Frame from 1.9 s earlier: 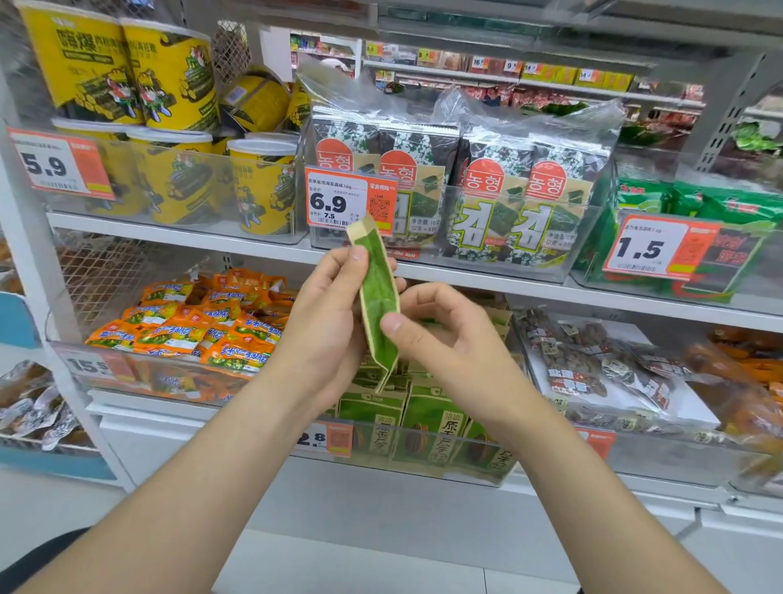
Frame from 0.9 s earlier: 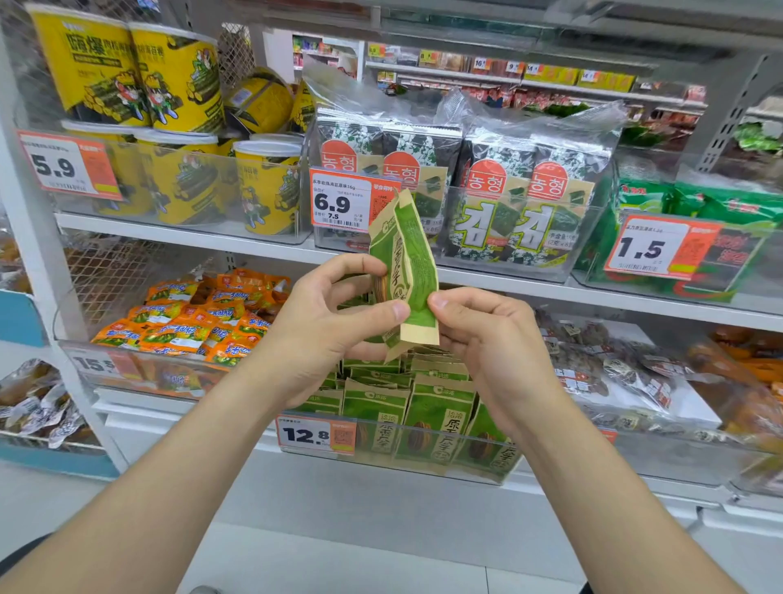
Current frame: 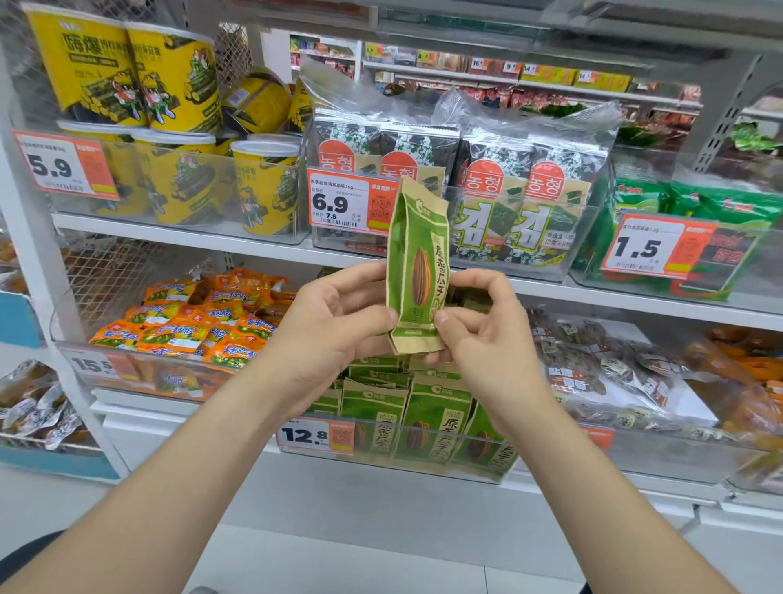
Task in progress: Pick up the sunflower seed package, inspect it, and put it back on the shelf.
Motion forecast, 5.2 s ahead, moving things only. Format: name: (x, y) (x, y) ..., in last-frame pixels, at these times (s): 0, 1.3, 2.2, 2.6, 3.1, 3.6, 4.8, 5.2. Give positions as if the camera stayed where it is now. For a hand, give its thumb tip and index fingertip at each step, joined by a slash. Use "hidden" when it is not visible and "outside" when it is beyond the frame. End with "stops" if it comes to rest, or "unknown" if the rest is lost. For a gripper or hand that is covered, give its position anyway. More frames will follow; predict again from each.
green sunflower seed packet: (418, 266) (409, 277) (421, 317) (417, 307) (440, 285) (420, 295) (392, 338) (381, 341)
left hand: (395, 321)/(412, 276) (395, 336)/(404, 267) (399, 286)/(413, 294) (410, 295)/(420, 287) (383, 299)/(408, 272) (377, 326)/(368, 316) (372, 348)/(349, 369) (371, 339)/(352, 365)
right hand: (442, 314)/(448, 289) (414, 341)/(415, 346) (441, 282)/(423, 287) (435, 292)/(491, 213) (449, 270)/(476, 274) (437, 308)/(436, 289) (432, 331)/(408, 328) (394, 332)/(390, 339)

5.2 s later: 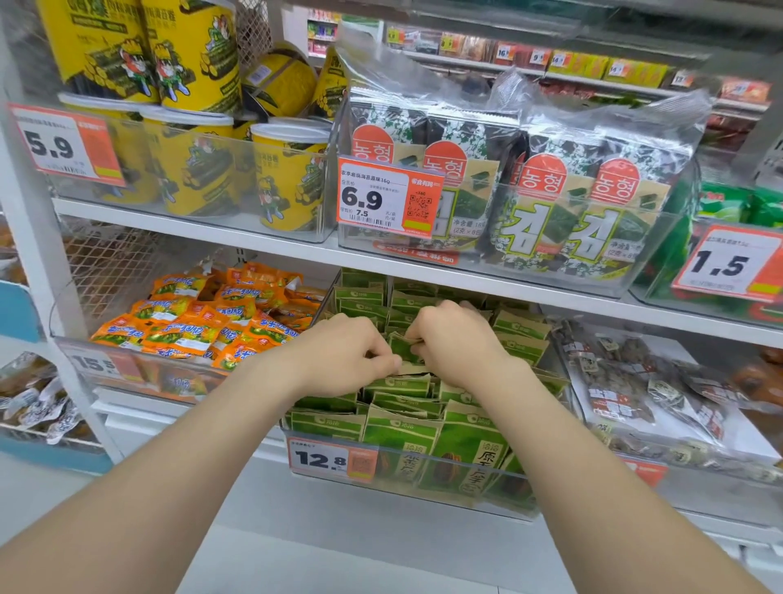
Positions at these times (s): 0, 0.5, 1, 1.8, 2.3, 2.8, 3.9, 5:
green sunflower seed packet: hidden hidden hidden (410, 314) (416, 310) (452, 333) (457, 284) (438, 317)
left hand: (398, 352)/(375, 379) (392, 334)/(401, 338) (401, 311)/(395, 337) (380, 323)/(387, 323) (386, 273)/(388, 262) (443, 277)/(446, 289) (447, 337)/(434, 274) (430, 291)/(420, 284)
right hand: (421, 342)/(416, 350) (432, 331)/(402, 316) (435, 350)/(416, 339) (428, 364)/(420, 361) (453, 327)/(429, 295) (472, 290)/(457, 299) (463, 321)/(457, 332) (476, 318)/(483, 294)

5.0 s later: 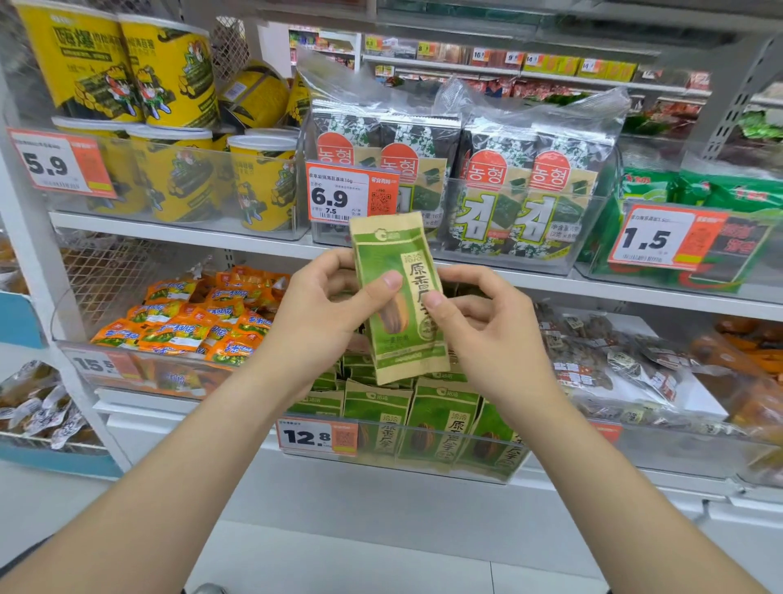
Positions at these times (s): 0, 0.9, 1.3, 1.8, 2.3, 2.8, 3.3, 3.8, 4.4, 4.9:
green sunflower seed packet: (399, 298) (423, 316) (375, 270) (399, 264) (394, 273) (423, 303) (443, 289) (394, 316) (383, 321) (383, 321)
left hand: (388, 274)/(382, 269) (409, 293)/(403, 305) (347, 245)/(347, 256) (398, 325)/(383, 249) (401, 333)/(398, 247) (395, 346)/(433, 299) (346, 302)/(366, 282) (370, 327)/(356, 315) (371, 330)/(356, 329) (400, 347)/(363, 341)
right hand: (432, 296)/(439, 276) (434, 274)/(422, 298) (399, 328)/(421, 323) (423, 301)/(416, 312) (404, 314)/(421, 306) (415, 339)/(449, 255) (458, 300)/(488, 305) (423, 313)/(400, 301) (418, 316)/(400, 313) (395, 344)/(396, 324)

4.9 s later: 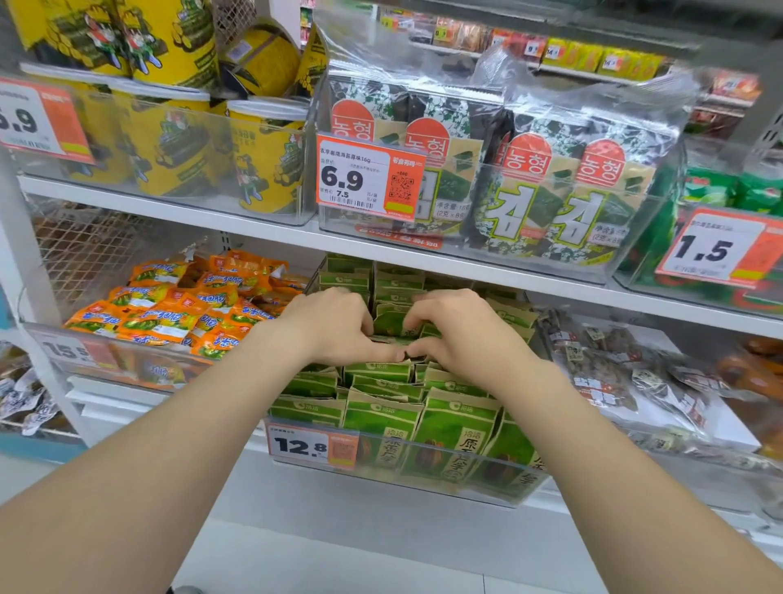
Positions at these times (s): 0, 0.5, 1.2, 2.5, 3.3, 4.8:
green sunflower seed packet: hidden hidden hidden (398, 316) (457, 267) (392, 269)
left hand: (410, 353)/(368, 341) (377, 307)/(381, 302) (379, 319)/(370, 312) (388, 322)/(377, 328) (481, 281)/(461, 250) (415, 291)/(390, 252)
right hand: (404, 349)/(406, 326) (406, 315)/(404, 321) (397, 322)/(406, 335) (437, 321)/(414, 322) (501, 243)/(486, 229) (409, 317)/(404, 333)

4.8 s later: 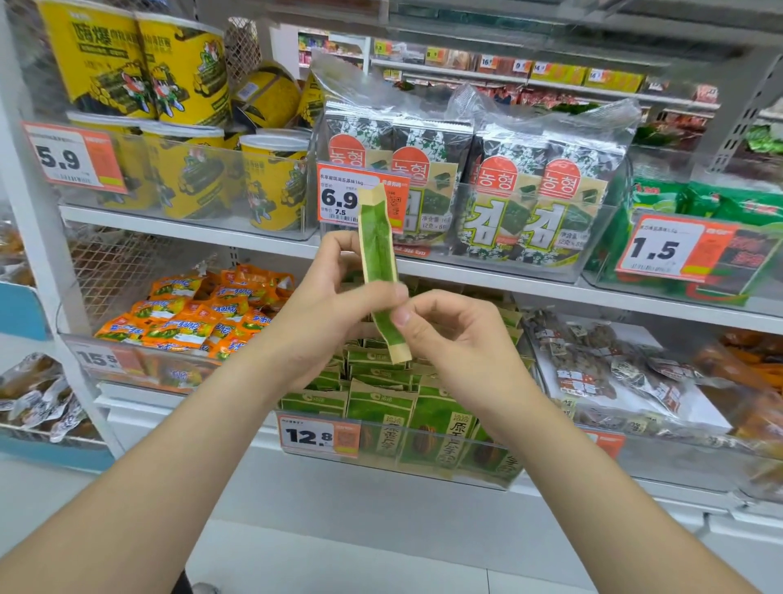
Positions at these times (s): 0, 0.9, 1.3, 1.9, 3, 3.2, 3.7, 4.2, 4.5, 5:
green sunflower seed packet: (382, 274) (402, 301) (421, 336) (436, 343) (413, 276) (408, 274) (434, 301) (429, 287) (428, 299) (391, 309)
left hand: (402, 292)/(381, 260) (394, 302)/(386, 270) (392, 287)/(396, 294) (410, 295)/(404, 306) (409, 335)/(392, 301) (403, 334)/(389, 289) (403, 319)/(423, 278) (372, 294)/(406, 263) (373, 302)/(382, 277) (368, 323)/(361, 351)
right hand: (397, 314)/(393, 328) (434, 299)/(419, 278) (420, 300)/(433, 280) (426, 286)/(408, 296) (436, 285)/(423, 316) (440, 278)/(416, 301) (416, 327)/(436, 274) (439, 309)/(480, 236) (456, 312)/(446, 287) (426, 323)/(402, 302)

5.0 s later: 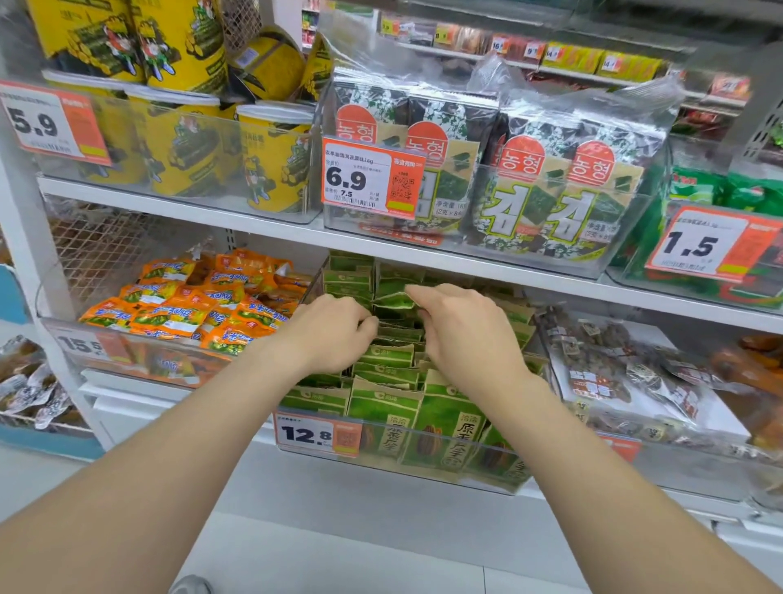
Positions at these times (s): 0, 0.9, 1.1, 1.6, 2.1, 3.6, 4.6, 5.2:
green sunflower seed packet: (398, 301) (391, 316) (386, 315) hidden hidden hidden hidden hidden
green sunflower seed packet: hidden hidden hidden hidden hidden (432, 335) (441, 273) (425, 291)
left hand: (373, 316)/(364, 345) (371, 319)/(357, 355) (374, 321)/(357, 355) (370, 323)/(358, 339) (366, 323)/(356, 337) (439, 265)/(447, 284) (440, 316)/(434, 256) (431, 328)/(422, 242)
right hand: (435, 317)/(410, 294) (410, 323)/(408, 314) (403, 325)/(403, 317) (418, 333)/(395, 305) (378, 311)/(397, 294) (457, 271)/(435, 287) (458, 275)/(434, 301) (434, 299)/(437, 318)

